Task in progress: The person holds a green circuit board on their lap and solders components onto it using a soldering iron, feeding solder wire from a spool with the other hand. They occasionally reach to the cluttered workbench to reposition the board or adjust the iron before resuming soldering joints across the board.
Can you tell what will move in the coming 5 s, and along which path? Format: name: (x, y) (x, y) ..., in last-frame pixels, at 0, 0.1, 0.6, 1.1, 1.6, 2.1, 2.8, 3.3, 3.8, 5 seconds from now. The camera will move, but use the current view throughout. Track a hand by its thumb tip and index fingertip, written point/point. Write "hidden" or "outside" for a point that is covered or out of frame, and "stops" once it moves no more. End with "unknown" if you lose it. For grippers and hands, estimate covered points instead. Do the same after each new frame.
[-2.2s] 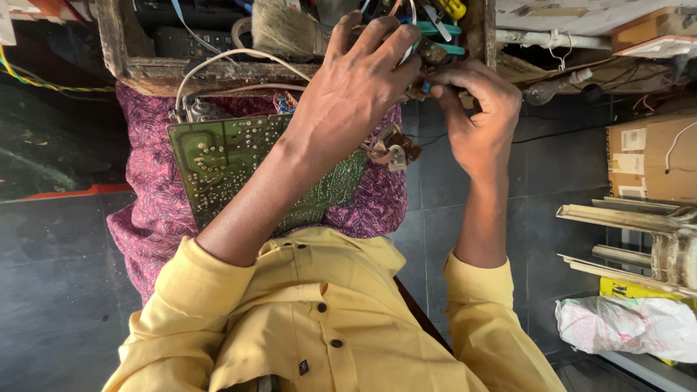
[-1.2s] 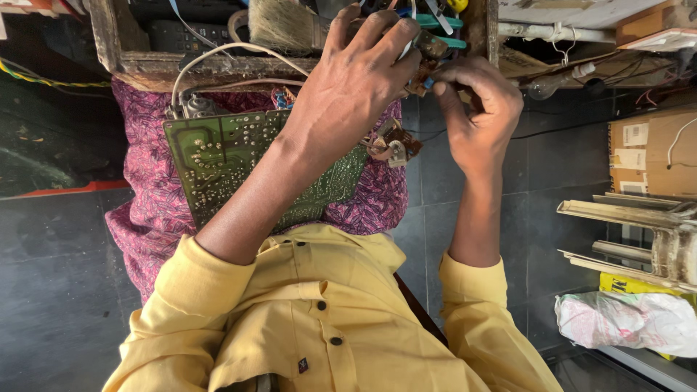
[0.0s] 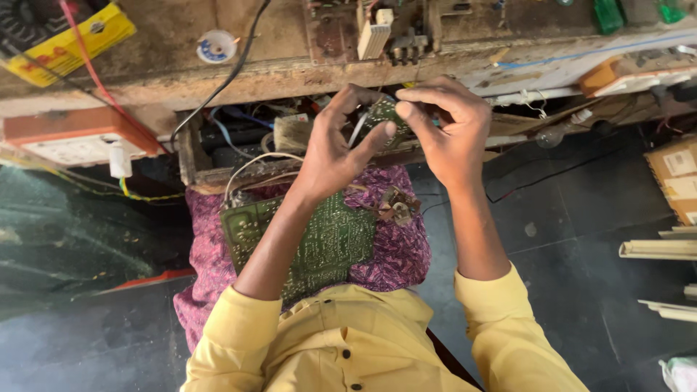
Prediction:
small green circuit board: (387, 119) (387, 120) (395, 119) (373, 107) (377, 109) (378, 111) (380, 112) (382, 112) (387, 111) (394, 107)
black-handled soldering iron: hidden outside outside outside outside (650, 39) (640, 39) (628, 36) (628, 41) (474, 103)
left hand: (394, 129)/(382, 104) (388, 125)/(380, 102) (385, 116)/(384, 94) (364, 100)/(357, 88) (369, 102)/(363, 92) (369, 106)/(363, 97) (370, 106)/(366, 96) (373, 108)/(369, 98) (376, 104)/(370, 92) (388, 99)/(385, 90)
right hand: (399, 105)/(402, 92) (402, 106)/(404, 92) (440, 105)/(447, 91) outside outside (668, 39)/(654, 52) (663, 41)/(652, 48) (652, 36)/(640, 47) (660, 39)/(659, 46) (519, 111)/(521, 100)

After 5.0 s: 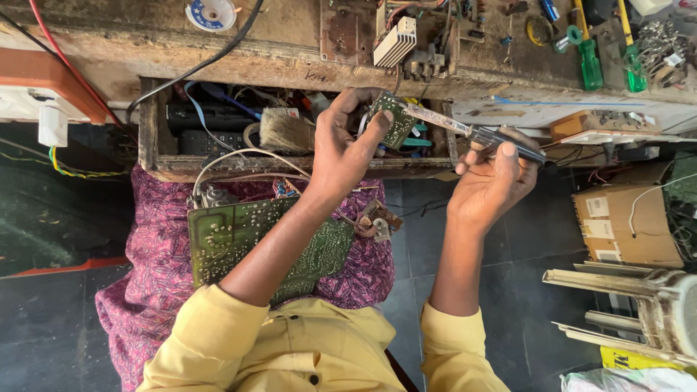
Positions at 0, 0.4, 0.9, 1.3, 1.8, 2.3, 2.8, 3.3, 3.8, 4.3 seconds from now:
small green circuit board: (393, 120) (392, 120) (393, 119) (388, 121) (389, 121) (391, 121) (392, 120) (393, 122) (398, 122) (396, 137)
black-handled soldering iron: (475, 133) (478, 138) (458, 165) (549, 127) (555, 114) (559, 125) (479, 141) (478, 141) (511, 147) (566, 151)
left hand: (389, 111)/(385, 100) (388, 112)/(384, 101) (386, 113)/(382, 101) (379, 113)/(376, 101) (380, 114)/(378, 100) (383, 114)/(377, 101) (387, 114)/(382, 97) (390, 114)/(384, 106) (392, 119)/(385, 102) (318, 78)/(300, 39)
right hand: (511, 148)/(512, 136) (514, 153)/(514, 141) (479, 185)/(496, 171) (575, 142)/(572, 142) (575, 124)/(574, 124) (588, 136)/(589, 135) (512, 154)/(514, 145) (514, 157)/(518, 147) (549, 170)/(553, 159) (593, 213)/(569, 204)

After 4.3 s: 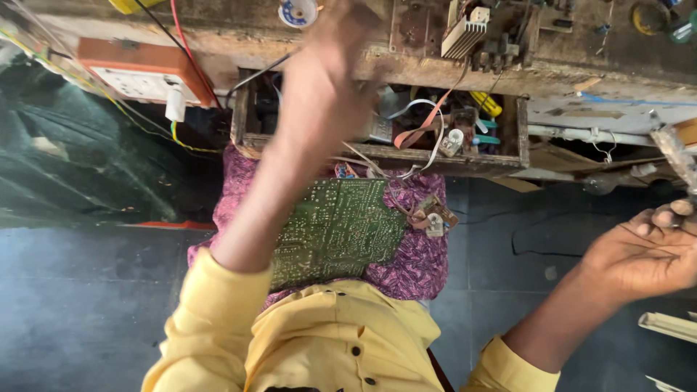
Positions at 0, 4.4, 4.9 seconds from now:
black-handled soldering iron: (680, 163) (694, 133) (637, 141)
white and blue solder wire spool: (297, 12) hidden (370, 107)
right hand: outside/(676, 227) outside (656, 178)/(655, 167)

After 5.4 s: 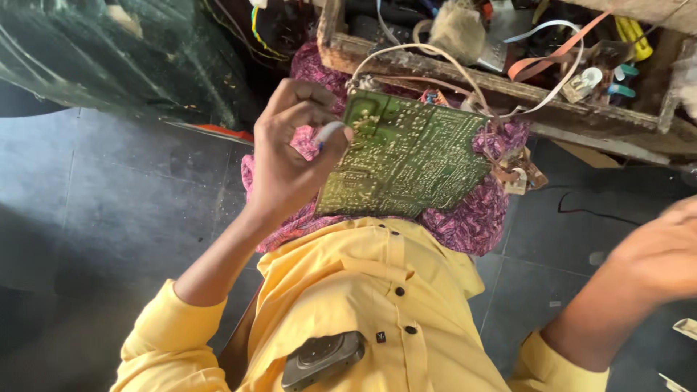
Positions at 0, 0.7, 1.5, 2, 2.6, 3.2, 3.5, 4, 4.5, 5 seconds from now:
black-handled soldering iron: (657, 153) (425, 193) (420, 188) (418, 190) (410, 191) (407, 188) (393, 186) (391, 183) stops
white and blue solder wire spool: (329, 134) (333, 137) (332, 132) (331, 131) (331, 128) (329, 124) stops
left hand: (347, 135)/(339, 128) (346, 135)/(344, 132) (343, 128)/(343, 131) (344, 126)/(341, 129) (349, 125)/(344, 121) (345, 121)/(338, 120) (340, 118)/(333, 118) (346, 118)/(339, 119) stops
right hand: outside (441, 228)/(450, 210) (429, 221)/(437, 205) (425, 222)/(432, 208) (414, 215)/(420, 205) (413, 211)/(419, 197) (401, 207)/(404, 193) (398, 205)/(400, 189) stops

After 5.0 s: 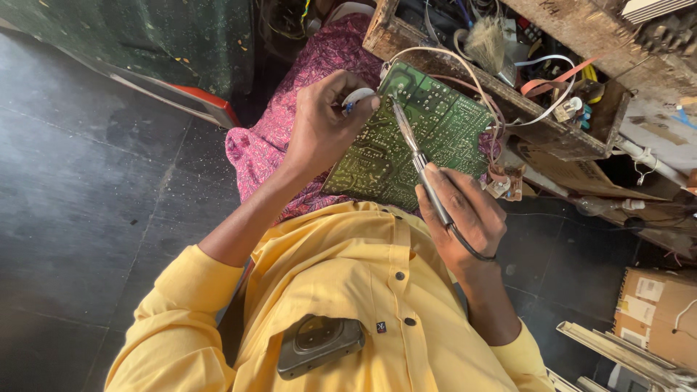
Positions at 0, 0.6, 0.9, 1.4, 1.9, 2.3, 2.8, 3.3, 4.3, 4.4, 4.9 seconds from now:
black-handled soldering iron: (419, 162) (419, 170) (418, 171) (412, 169) (414, 168) (421, 170) (432, 171) (373, 160) (484, 185) (479, 183) (442, 173)
white and blue solder wire spool: (357, 99) (356, 102) (352, 101) (354, 99) (356, 105) (357, 108) (357, 105) (174, 152) (360, 131) (369, 130) (366, 120)
left hand: (375, 100)/(368, 96) (372, 103)/(366, 100) (370, 102)/(364, 101) (372, 100)/(364, 99) (372, 106)/(367, 102) (373, 109)/(367, 105) (377, 110)/(366, 103) (182, 137)/(186, 134) (370, 130)/(366, 124) (381, 127)/(374, 122) (379, 119)/(372, 115)
right hand: (420, 186)/(432, 167) (422, 193)/(430, 176) (419, 194)/(429, 178) (410, 191)/(425, 175) (413, 192)/(426, 173) (422, 193)/(435, 174) (433, 190)/(446, 176) (392, 195)/(406, 162) (490, 205)/(504, 184) (484, 203)/(497, 184) (445, 191)/(459, 176)

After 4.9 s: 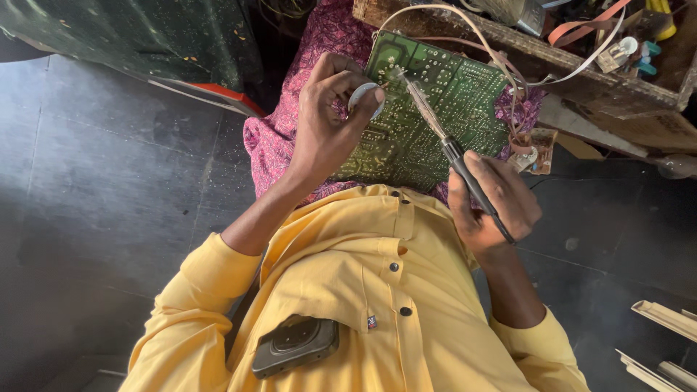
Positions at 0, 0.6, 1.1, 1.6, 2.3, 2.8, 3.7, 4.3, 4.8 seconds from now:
right hand: (458, 170)/(472, 152) (453, 171)/(467, 154) (441, 175)/(451, 161) (457, 171)/(456, 156) (446, 167)/(455, 149) (449, 167)/(458, 149) (451, 168)/(458, 150) (454, 170)/(464, 151) (465, 161)/(481, 138)

